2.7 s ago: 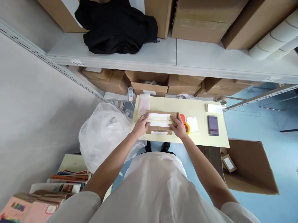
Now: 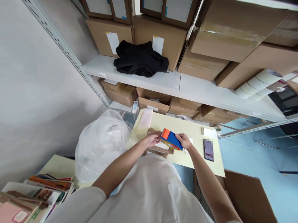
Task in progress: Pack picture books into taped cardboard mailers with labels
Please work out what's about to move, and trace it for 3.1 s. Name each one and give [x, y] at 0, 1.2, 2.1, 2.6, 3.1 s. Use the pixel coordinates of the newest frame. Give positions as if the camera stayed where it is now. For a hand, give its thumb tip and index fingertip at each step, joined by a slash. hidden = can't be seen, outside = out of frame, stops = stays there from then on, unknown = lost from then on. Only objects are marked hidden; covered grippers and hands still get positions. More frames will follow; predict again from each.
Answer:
small cardboard box with white labels: [158, 144] [162, 146] [159, 142] [158, 138] [157, 136]
blue and orange tape dispenser: [171, 139] [172, 139] [174, 136] [183, 138] [189, 140]
left hand: [163, 134]/[160, 134] [152, 137]/[149, 134] [150, 147]/[156, 128] [151, 148]/[156, 129] [171, 150]/[172, 133]
right hand: [175, 134]/[179, 141] [175, 137]/[181, 144] [176, 136]/[181, 143] [181, 138]/[185, 144] [187, 142]/[192, 147]

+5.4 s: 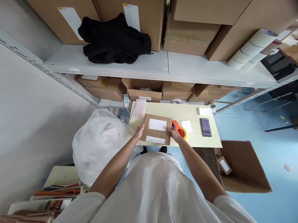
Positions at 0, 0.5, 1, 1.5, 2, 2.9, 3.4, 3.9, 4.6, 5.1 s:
small cardboard box with white labels: [157, 129] [156, 129] [158, 126] [158, 127] [159, 124] [161, 125] [162, 127] [160, 126] [160, 126] [160, 124]
pink item in white foam wrap: [139, 110] [139, 110] [139, 110] [139, 110] [139, 110] [139, 110] [139, 109] [134, 106] [160, 122] [158, 123]
left hand: [143, 123]/[146, 124] [138, 127]/[145, 126] unknown
right hand: [168, 128]/[166, 127] [166, 139]/[168, 130] [172, 130]/[171, 127] [169, 136]/[171, 129] [167, 136]/[175, 121] [170, 134]/[176, 122] [169, 134]/[174, 123] [168, 134]/[172, 123] [167, 133]/[178, 117] [170, 130]/[182, 117]

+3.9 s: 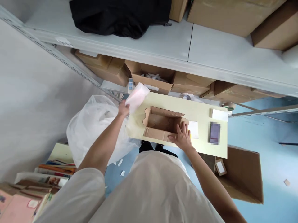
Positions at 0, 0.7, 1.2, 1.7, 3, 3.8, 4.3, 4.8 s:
small cardboard box with white labels: [163, 125] [162, 127] [163, 125] [161, 123] [162, 124] [163, 130] [162, 134] [162, 133]
blue and orange tape dispenser: [187, 141] [187, 141] [187, 141] [187, 141] [181, 136] [198, 139] [174, 138] [175, 139]
pink item in white foam wrap: [137, 97] [163, 121] [161, 123] [161, 123] hidden hidden hidden hidden
left hand: [129, 105]/[128, 102] [151, 121]/[153, 118] [152, 126]/[148, 114] [147, 145]/[152, 121] [156, 131]/[158, 117] [155, 133]/[158, 124] [158, 127]/[160, 120] [165, 121]/[165, 124]
right hand: [170, 136]/[177, 125] [169, 135]/[185, 120] [173, 134]/[191, 121] [177, 138]/[175, 126] [181, 132]/[182, 124] [208, 137]/[206, 144] [183, 126]/[185, 132] [184, 127]/[186, 133]

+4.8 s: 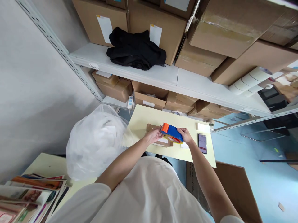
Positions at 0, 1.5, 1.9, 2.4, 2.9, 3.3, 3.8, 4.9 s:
small cardboard box with white labels: [159, 136] hidden [159, 134] [160, 133] [155, 130] [151, 127] stops
blue and orange tape dispenser: [172, 133] [175, 134] [176, 133] [188, 134] [183, 131] [181, 128] [177, 129] [176, 141]
right hand: [177, 128]/[179, 135] [178, 129]/[183, 136] [177, 129]/[183, 136] [187, 133]/[191, 138] [182, 131]/[186, 136] [181, 129]/[185, 134] [172, 129]/[176, 131] [161, 138]/[167, 129]

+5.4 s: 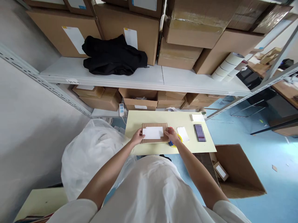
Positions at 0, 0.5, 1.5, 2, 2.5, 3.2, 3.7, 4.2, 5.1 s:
blue and orange tape dispenser: [175, 140] [174, 136] [199, 130] [200, 128] [194, 129] [180, 146] [177, 145] [176, 139] [172, 131]

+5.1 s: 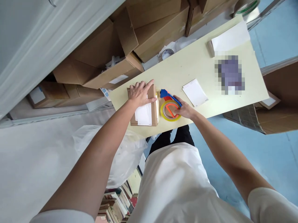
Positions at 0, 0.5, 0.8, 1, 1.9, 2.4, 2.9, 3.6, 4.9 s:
small cardboard box with white labels: [143, 107] [142, 105] [139, 101] [138, 102] [142, 102] [140, 105] [144, 106] [136, 106] [137, 113]
blue and orange tape dispenser: [170, 106] [170, 132] [170, 96] [169, 95] [165, 105] [166, 94] [175, 135] [165, 100] [184, 113]
left hand: [154, 100]/[152, 80] [149, 95]/[138, 76] [140, 99]/[123, 87] [153, 107]/[144, 86] [144, 105]/[130, 89] [147, 106]/[142, 83] [149, 108]/[141, 86] [147, 115]/[136, 92] [151, 122]/[152, 99]
right hand: [175, 112]/[175, 97] [174, 138]/[172, 120] [174, 103]/[172, 89] [174, 100]/[170, 87] [168, 113]/[171, 98] [171, 102]/[167, 87] [179, 142]/[178, 123] [172, 104]/[164, 91] [186, 110]/[173, 103]

